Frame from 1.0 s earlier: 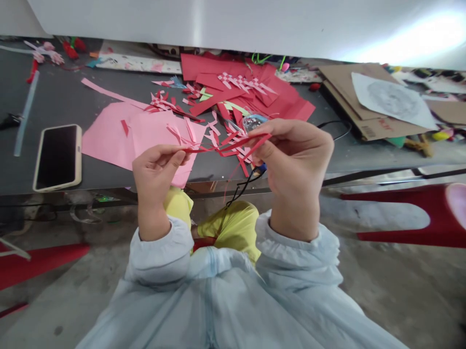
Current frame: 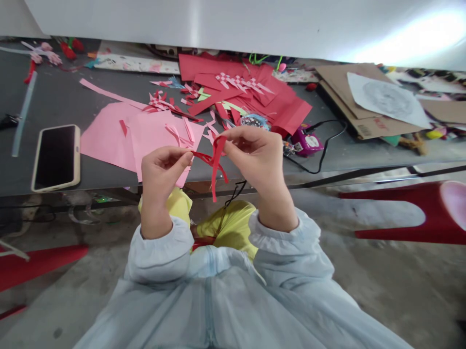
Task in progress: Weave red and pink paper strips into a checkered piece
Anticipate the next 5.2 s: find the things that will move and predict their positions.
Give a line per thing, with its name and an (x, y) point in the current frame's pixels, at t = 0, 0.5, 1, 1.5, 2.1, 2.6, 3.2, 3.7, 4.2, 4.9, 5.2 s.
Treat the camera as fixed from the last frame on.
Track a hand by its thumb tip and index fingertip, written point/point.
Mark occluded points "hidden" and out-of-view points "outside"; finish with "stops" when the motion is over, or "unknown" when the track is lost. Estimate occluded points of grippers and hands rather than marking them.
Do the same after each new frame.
folded red paper strip: (204, 157) (205, 155) (204, 154) (208, 155) (210, 158) (214, 154) (217, 153) stops
folded red paper strip: (218, 160) (216, 153) (209, 168) (210, 167) (208, 175) (210, 169) (204, 168) (205, 171) stops
left hand: (194, 154)/(191, 154) (193, 154)/(191, 154) (196, 151)/(192, 150) (194, 154)/(191, 152) (202, 156)/(200, 153) (205, 149)/(198, 151) (206, 151)/(203, 151) (211, 154)/(203, 153) (215, 160)/(206, 161) (216, 162)/(207, 162) (209, 158)/(203, 157)
right hand: (222, 144)/(216, 143) (229, 139)/(224, 138) (220, 156)/(211, 161) (225, 163)/(213, 173) (219, 156)/(211, 158) (224, 160)/(209, 147) (210, 152)/(211, 154) (212, 152)/(207, 154) (213, 152)/(208, 154) (211, 155)/(206, 156) (211, 156)/(207, 157)

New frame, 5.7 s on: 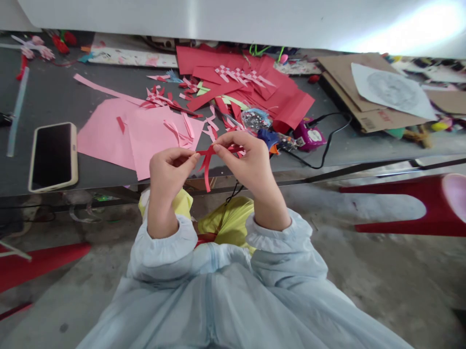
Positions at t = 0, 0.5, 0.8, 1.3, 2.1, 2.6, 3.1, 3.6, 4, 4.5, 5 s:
folded red paper strip: (210, 152) (156, 132) (152, 129) (145, 131) (138, 130) (142, 122) (163, 134) (179, 140) (182, 142) (186, 141) (188, 141)
folded red paper strip: (207, 168) (211, 142) (203, 146) (195, 152) (179, 164) stops
folded pink paper strip: hidden (174, 154) (174, 154) (166, 156) (162, 151) (171, 117) (200, 118) (201, 123) (198, 125) (203, 125) (196, 124)
left hand: (201, 155)/(198, 158) (145, 146)/(145, 151) (139, 143)/(138, 150) (134, 144)/(133, 150) (129, 144)/(129, 149) (131, 142)/(130, 142) (149, 142)/(146, 141) (168, 147)/(168, 145) (174, 148)/(175, 150) (177, 148)/(180, 151) (179, 148)/(180, 151)
right hand: (217, 148)/(213, 151) (223, 131)/(222, 134) (211, 132)/(209, 129) (175, 154)/(170, 153) (162, 151)/(161, 150) (188, 106)/(188, 106) (215, 110)/(208, 109) (222, 116)/(223, 113) (224, 122)/(226, 120) (229, 120)/(222, 114) (222, 129)/(222, 129)

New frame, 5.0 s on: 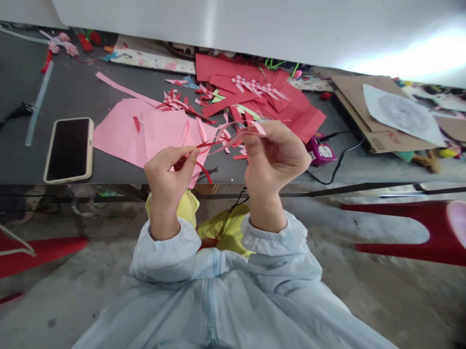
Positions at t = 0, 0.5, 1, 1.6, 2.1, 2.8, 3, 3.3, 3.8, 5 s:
folded red paper strip: (208, 144) (209, 145) (209, 145) (211, 145) (209, 143) (214, 139) (213, 137) (217, 138) (216, 138) (293, 194)
folded pink paper strip: (233, 131) (237, 131) (232, 139) (214, 152) (212, 149) (207, 155) (205, 154) (200, 154) (199, 156) (268, 212)
left hand: (197, 151)/(198, 154) (200, 151)/(200, 154) (200, 152)/(200, 153) (201, 152)/(203, 148) (199, 151)/(199, 152) (198, 149)/(193, 153) (196, 147)/(192, 152) (195, 145)/(191, 152) (199, 146)/(194, 153) (275, 208)/(259, 216)
right hand: (248, 137)/(250, 137) (249, 134)/(248, 136) (245, 141)/(244, 144) (218, 153)/(216, 151) (206, 155)/(218, 149) (202, 156)/(206, 161) (204, 154)/(204, 163) (201, 156)/(201, 165) (197, 161)/(196, 163) (275, 194)/(269, 203)

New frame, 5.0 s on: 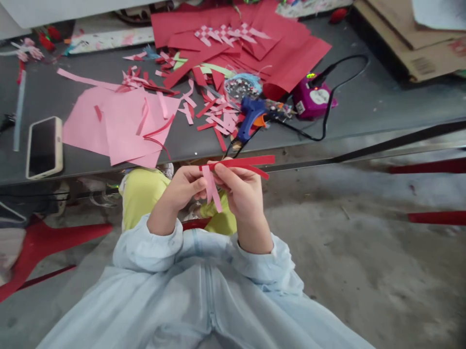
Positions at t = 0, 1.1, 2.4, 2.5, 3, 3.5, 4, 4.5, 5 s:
folded red paper strip: (237, 163) (278, 168) (275, 169) (272, 171) (269, 172) (265, 178) (264, 181) (271, 181) (291, 171)
folded pink paper strip: (211, 186) (242, 187) (243, 182) (239, 183) (236, 183) (234, 186) (234, 186) (237, 188) (253, 176)
left hand: (206, 181)/(212, 191) (255, 192)/(239, 204) (246, 177)/(247, 173) (249, 178)/(245, 177) (244, 177)/(240, 178) (245, 179)/(240, 180) (245, 177)/(238, 180) (244, 182)/(242, 188) (254, 193)/(248, 193)
right hand: (214, 165)/(213, 177) (258, 165)/(261, 190) (252, 168)/(248, 170) (250, 169)/(247, 170) (249, 169)/(245, 185) (242, 173)/(236, 172) (244, 169)/(235, 177) (247, 169)/(242, 179) (268, 157)/(255, 166)

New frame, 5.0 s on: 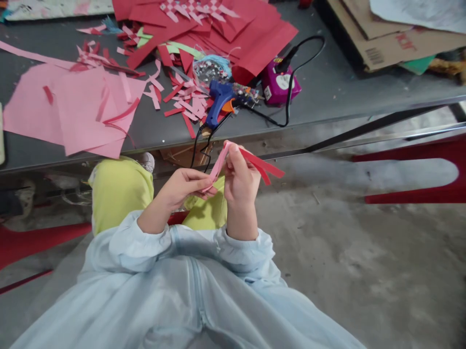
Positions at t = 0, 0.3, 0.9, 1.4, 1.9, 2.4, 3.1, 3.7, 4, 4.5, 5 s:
folded red paper strip: (252, 159) (257, 153) (231, 165) (234, 157) (196, 141) (149, 122) (97, 125) (81, 123) (85, 125) (93, 125) (98, 129)
folded pink paper strip: (218, 166) (222, 166) (206, 174) (205, 170) (160, 150) (122, 150) (76, 154) (71, 152) (75, 153) (76, 147) hidden
left hand: (218, 182)/(215, 183) (221, 192)/(218, 191) (217, 189)/(206, 200) (203, 176)/(205, 175) (172, 138)/(171, 145) (126, 128)/(132, 130) (76, 133)/(76, 136) (70, 132)/(70, 133) (74, 133)/(76, 133) (76, 135)/(81, 134) (79, 136)/(85, 136)
right hand: (230, 146)/(221, 155) (234, 140)/(231, 142) (211, 153)/(211, 157) (209, 148)/(207, 152) (166, 132)/(164, 134) (120, 119)/(126, 124) (116, 115)/(121, 116) (110, 135)/(105, 133) (106, 138)/(99, 133) (111, 129)/(111, 126) (118, 131)/(115, 126)

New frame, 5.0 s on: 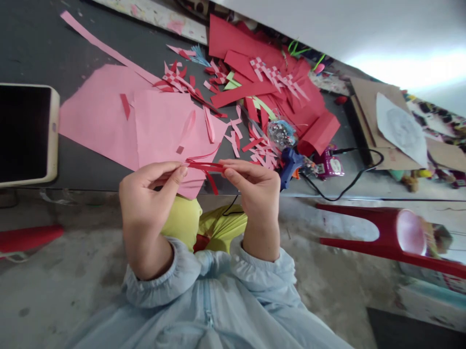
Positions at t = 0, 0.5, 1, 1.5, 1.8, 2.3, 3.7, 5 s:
folded red paper strip: (206, 166) (205, 166) (207, 170) (198, 163) (194, 166) (191, 167) (192, 136) (236, 161)
folded pink paper strip: hidden hidden hidden hidden hidden hidden (169, 166) (212, 182)
folded pink paper strip: (187, 130) (187, 130) (187, 130) (187, 130) (187, 130) (190, 131) (364, 274) (313, 143)
left hand: (188, 170)/(186, 168) (185, 168)/(184, 166) (188, 168)/(185, 168) (176, 165)/(176, 164) (176, 169)/(176, 169) (174, 170)/(175, 170) (167, 143)/(169, 140) (214, 165)/(214, 160)
right hand: (223, 171)/(226, 167) (221, 173)/(230, 168) (225, 177)/(236, 167) (227, 150)/(224, 142) (202, 130)/(196, 123) (199, 116)/(191, 113) (388, 258)/(383, 249) (322, 124)/(346, 124)

